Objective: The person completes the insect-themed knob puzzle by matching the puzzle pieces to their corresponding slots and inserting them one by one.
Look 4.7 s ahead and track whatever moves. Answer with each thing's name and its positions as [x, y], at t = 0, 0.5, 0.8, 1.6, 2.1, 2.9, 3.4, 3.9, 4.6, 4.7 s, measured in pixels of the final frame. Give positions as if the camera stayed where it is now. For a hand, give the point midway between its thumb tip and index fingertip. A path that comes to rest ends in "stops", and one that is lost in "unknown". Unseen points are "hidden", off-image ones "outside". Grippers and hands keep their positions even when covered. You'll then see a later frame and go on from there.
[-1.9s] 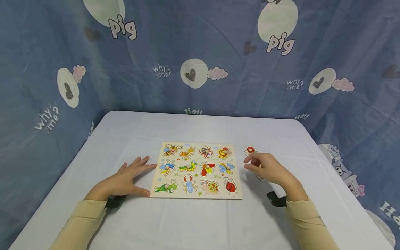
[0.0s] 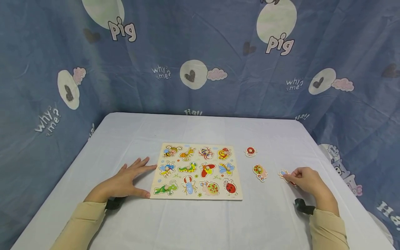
blue stag beetle puzzle piece: [286, 176] [285, 175] [285, 175] [284, 176] [284, 175] [272, 172] [252, 166] [233, 165] [216, 169] [213, 170]
right hand: [282, 178] [281, 176] [280, 175] [276, 175] [277, 176] [266, 172] [247, 168] [230, 166] [213, 169] [211, 170]

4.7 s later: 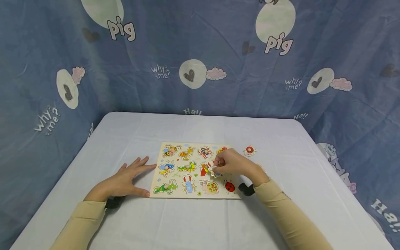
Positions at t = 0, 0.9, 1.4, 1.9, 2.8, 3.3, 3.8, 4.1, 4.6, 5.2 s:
blue stag beetle puzzle piece: [212, 169] [197, 178] [189, 183] stops
right hand: [210, 169] [194, 177] [187, 183] [184, 184] [183, 185] [183, 185] [183, 186] [184, 185] [198, 177] [233, 169]

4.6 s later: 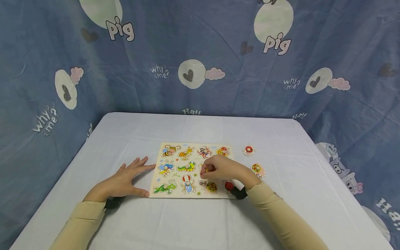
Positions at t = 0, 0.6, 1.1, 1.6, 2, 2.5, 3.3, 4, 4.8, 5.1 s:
snail puzzle piece: [258, 169] [258, 170] [258, 170] [257, 171] [257, 171] [259, 171] [257, 170] [247, 169] [220, 180] [212, 185]
right hand: [197, 177] [232, 168] [246, 168] [249, 169] [250, 169] [253, 169] [253, 170] [243, 168] [217, 179] [209, 183]

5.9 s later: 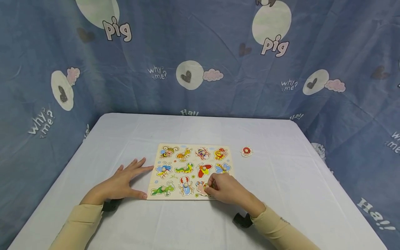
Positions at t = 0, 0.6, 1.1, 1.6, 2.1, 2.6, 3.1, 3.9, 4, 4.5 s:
right hand: [202, 188] [203, 189] [203, 188] [205, 186] [226, 162] [239, 151] [240, 151] [243, 152] stops

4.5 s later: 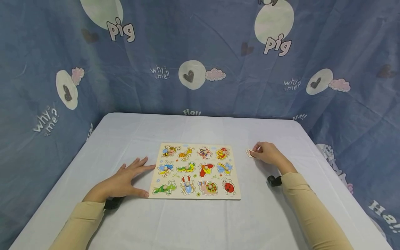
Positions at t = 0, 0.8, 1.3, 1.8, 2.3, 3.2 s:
red ladybug puzzle piece: [252, 153] [253, 154] [250, 161] [242, 174] [232, 183] [230, 185]
right hand: [246, 153] [246, 154] [244, 159] [236, 173] [226, 182] [224, 184]

